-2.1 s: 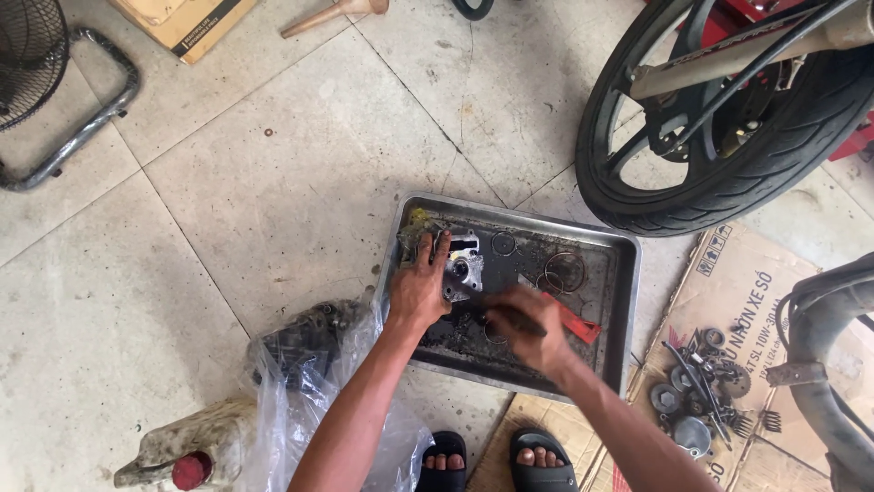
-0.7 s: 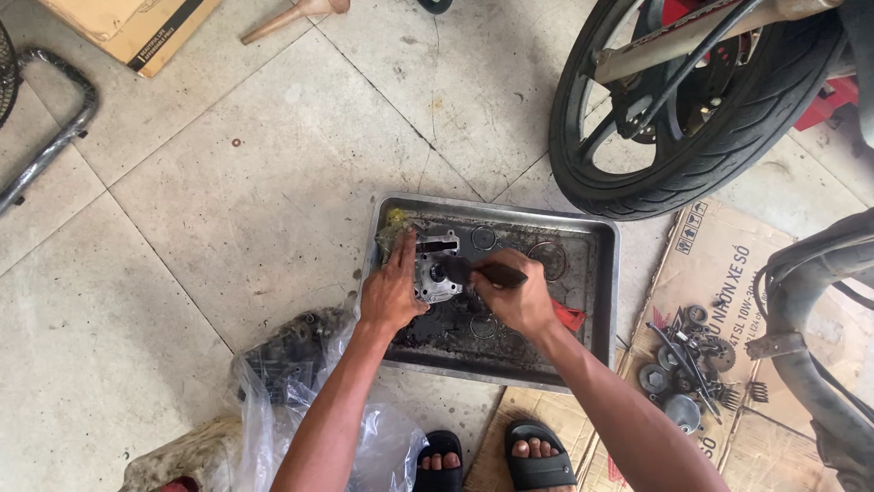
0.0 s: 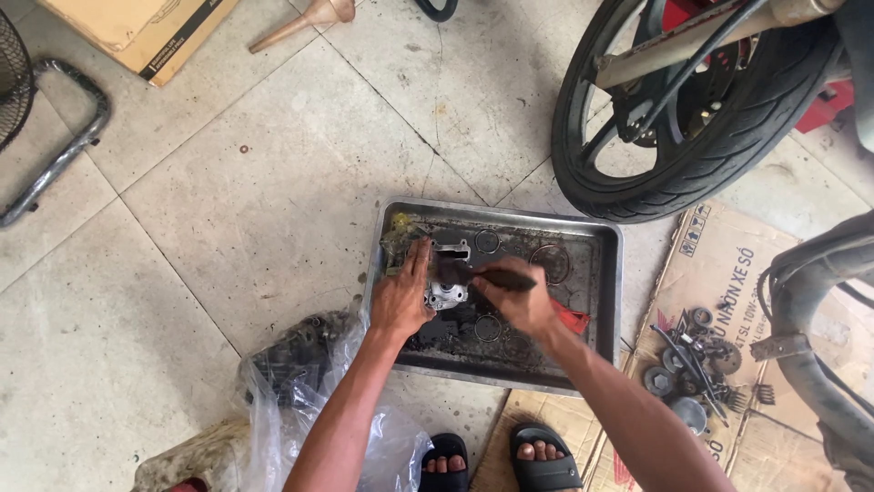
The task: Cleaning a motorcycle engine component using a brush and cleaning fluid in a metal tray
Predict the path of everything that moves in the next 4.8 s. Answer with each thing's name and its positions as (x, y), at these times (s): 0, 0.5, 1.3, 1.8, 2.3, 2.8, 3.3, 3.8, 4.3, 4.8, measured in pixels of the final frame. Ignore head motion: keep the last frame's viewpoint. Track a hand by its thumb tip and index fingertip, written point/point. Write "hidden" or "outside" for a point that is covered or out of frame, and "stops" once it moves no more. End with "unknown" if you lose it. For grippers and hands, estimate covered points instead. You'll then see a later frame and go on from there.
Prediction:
dark-handled cleaning brush: (486, 276) (485, 274) (493, 274) (528, 253) (489, 302) (488, 287) (504, 289) (483, 283) (508, 281) (499, 299)
left hand: (425, 307)/(423, 238) (427, 308)/(422, 235) (432, 308)/(427, 237) (433, 309)/(424, 238) (432, 306)/(427, 236) (433, 307)/(429, 237) (426, 310)/(411, 236) (426, 306)/(403, 237) (418, 304)/(396, 238) (408, 310)/(409, 233)
right hand: (478, 279)/(480, 270) (478, 277)/(480, 267) (481, 282)/(484, 271) (510, 259)/(515, 251) (481, 300)/(482, 293) (478, 295)/(479, 285) (497, 305)/(498, 293) (473, 290)/(477, 281) (488, 284)/(492, 278) (490, 310)/(492, 297)

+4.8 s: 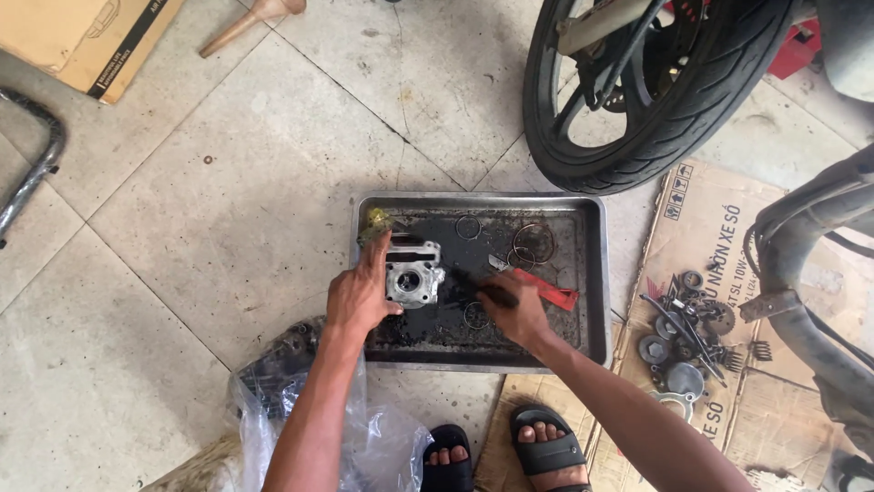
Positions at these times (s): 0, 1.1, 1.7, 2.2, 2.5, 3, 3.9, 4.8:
metal engine cylinder head: (411, 273) (413, 247) (406, 265) (413, 280) (398, 263) (410, 251) stops
dark-handled cleaning brush: (485, 288) (477, 289) (462, 275) (474, 286) (484, 279) (476, 279) (454, 289) (491, 271)
left hand: (394, 308)/(386, 229) (419, 281)/(396, 255) (399, 288)/(383, 280) (401, 308)/(393, 247) (397, 275)/(373, 229) (399, 287)/(392, 240) (414, 275)/(407, 218) (414, 280)/(406, 220)
right hand: (477, 301)/(478, 288) (472, 300)/(470, 288) (470, 303)/(459, 299) (477, 307)/(469, 301) (479, 290)/(475, 278) (486, 307)/(467, 292) (448, 292)/(448, 281) (474, 281)/(477, 273)

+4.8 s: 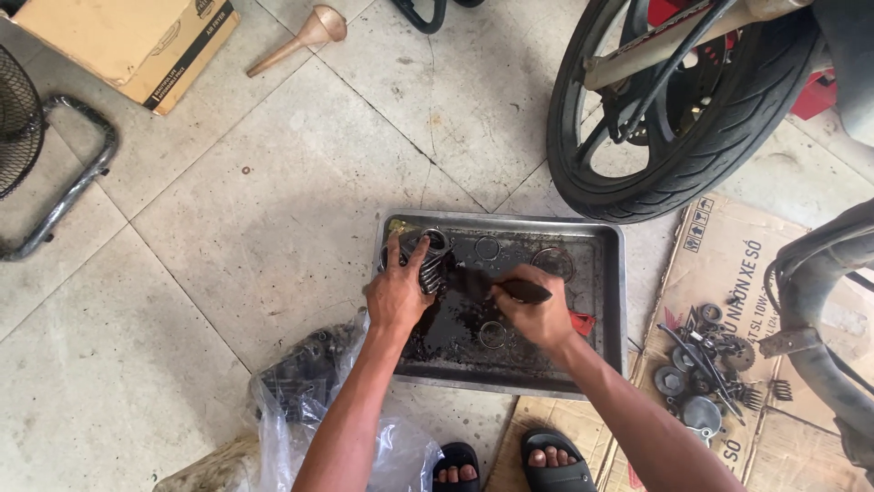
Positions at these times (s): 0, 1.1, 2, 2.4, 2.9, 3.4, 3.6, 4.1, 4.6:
metal engine cylinder head: (427, 261) (437, 264) (433, 260) (432, 259) (417, 266) (417, 264) (416, 258) (432, 276) (442, 280)
dark-handled cleaning brush: (505, 287) (518, 274) (493, 284) (500, 286) (483, 299) (479, 301) (479, 300) (484, 302) (487, 295)
left hand: (429, 293)/(424, 235) (435, 294)/(442, 241) (431, 290)/(434, 234) (430, 294)/(433, 237) (406, 300)/(412, 235) (402, 277)/(402, 234) (401, 272)/(420, 227) (422, 303)/(418, 241) (434, 308)/(430, 247)
right hand: (488, 296)/(492, 288) (505, 276)/(499, 273) (486, 292)/(483, 290) (497, 292)/(492, 288) (486, 317)/(477, 308) (485, 318)/(475, 307) (480, 315)/(472, 307) (491, 311)/(482, 301) (484, 303)/(479, 298)

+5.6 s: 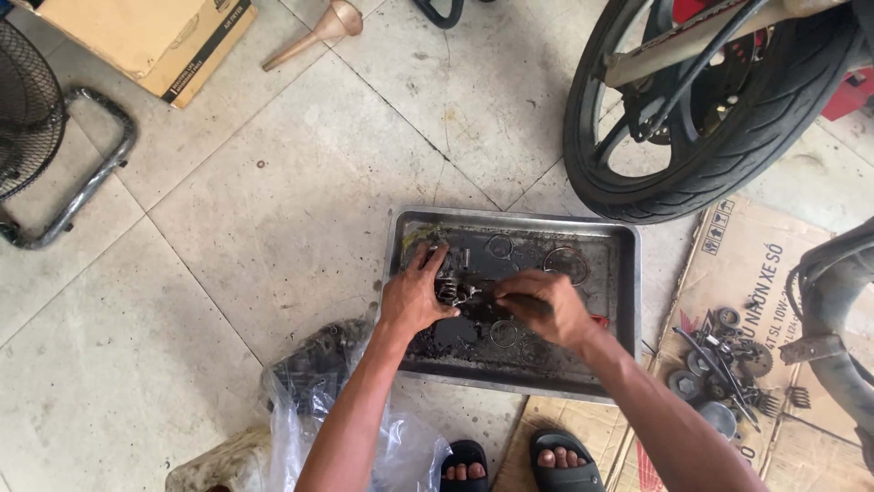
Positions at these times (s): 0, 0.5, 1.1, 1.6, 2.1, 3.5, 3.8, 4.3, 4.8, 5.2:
metal engine cylinder head: (452, 279) (447, 285) (446, 276) (449, 275) (448, 278) (442, 273) (416, 278) (449, 286) stops
dark-handled cleaning brush: (508, 299) (509, 299) (509, 297) (501, 299) (500, 299) (484, 306) (473, 297) (499, 309) (510, 301) (502, 298)
left hand: (454, 310)/(443, 244) (453, 316)/(439, 248) (441, 301)/(430, 242) (446, 310)/(433, 247) (455, 308)/(435, 248) (447, 304)/(431, 243) (406, 268)/(398, 243) (439, 315)/(448, 257) (437, 316)/(444, 247) (439, 309)/(446, 243)
right hand: (498, 304)/(492, 300) (501, 305)/(500, 297) (494, 310)/(489, 299) (488, 309)/(483, 305) (490, 303)/(486, 300) (483, 313)/(471, 308) (474, 311)/(466, 297) (510, 323)/(490, 308) (504, 316)/(500, 302) (484, 306)/(486, 299)

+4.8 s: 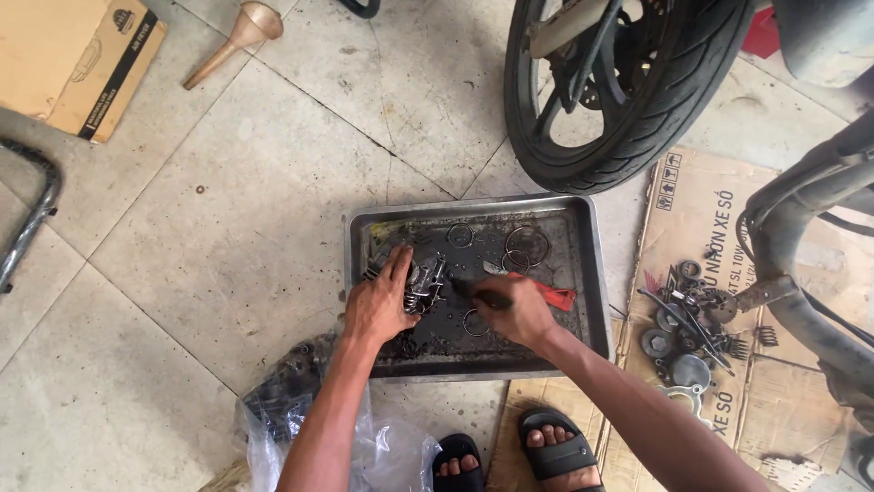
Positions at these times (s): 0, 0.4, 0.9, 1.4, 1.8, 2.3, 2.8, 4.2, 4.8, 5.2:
metal engine cylinder head: (421, 283) (420, 282) (416, 280) (418, 280) (416, 282) (415, 286) (421, 284) (418, 266) stops
dark-handled cleaning brush: (481, 294) (470, 294) (496, 278) (494, 278) (483, 286) (484, 290) (475, 284) (458, 283) (453, 287) (463, 304)
left hand: (412, 320)/(408, 250) (412, 313)/(409, 245) (409, 315)/(406, 246) (407, 319)/(406, 248) (410, 318)/(409, 247) (408, 316)/(408, 247) (413, 315)/(411, 246) (419, 298)/(400, 231) (424, 298)/(403, 232) (426, 300)/(405, 232)
right hand: (478, 310)/(471, 296) (453, 305)/(455, 298) (470, 283)/(474, 277) (471, 283)/(476, 275) (462, 292)/(466, 284) (463, 295)/(466, 289) (463, 291)/(464, 281) (458, 307)/(456, 304) (457, 310)/(456, 307) (466, 322)/(459, 313)

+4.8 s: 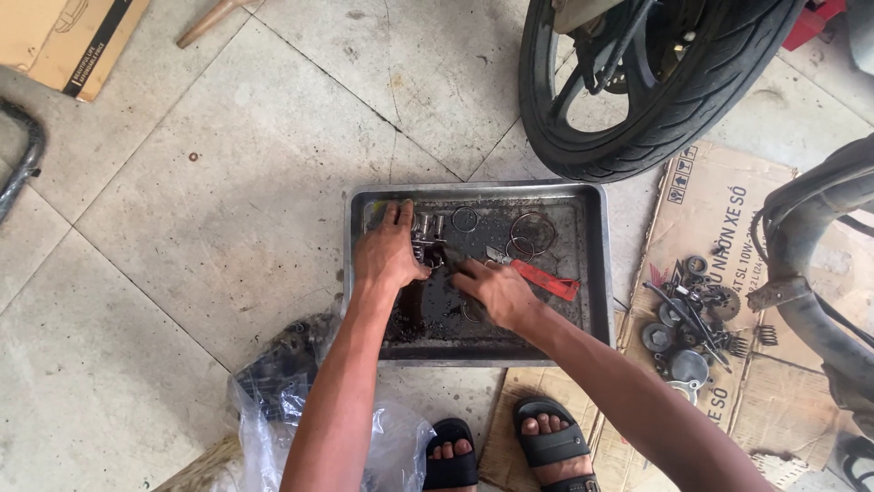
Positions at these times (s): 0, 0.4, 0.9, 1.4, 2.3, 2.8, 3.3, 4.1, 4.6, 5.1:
metal engine cylinder head: (423, 241) (425, 240) (407, 249) (393, 246) (384, 250) (390, 253) (408, 264) (398, 263) (416, 267) (414, 271)
dark-handled cleaning brush: (456, 264) (466, 282) (477, 277) (440, 284) (469, 274) (468, 269) (482, 256) (474, 283) (478, 268) (475, 286)
left hand: (425, 274)/(406, 204) (428, 276)/(408, 205) (403, 282)/(383, 215) (387, 285)/(369, 217) (365, 289)/(357, 250) (395, 260)/(367, 217) (416, 296)/(426, 257) (390, 300)/(384, 239) (415, 298)/(418, 245) (410, 296)/(417, 241)
right hand: (459, 287)/(458, 284) (467, 301)/(461, 291) (478, 296)/(471, 284) (432, 294)/(426, 286) (461, 281)/(461, 270) (461, 280)/(460, 268) (470, 271)/(472, 259) (464, 296)/(462, 287) (451, 283)/(452, 273) (460, 289)/(461, 280)

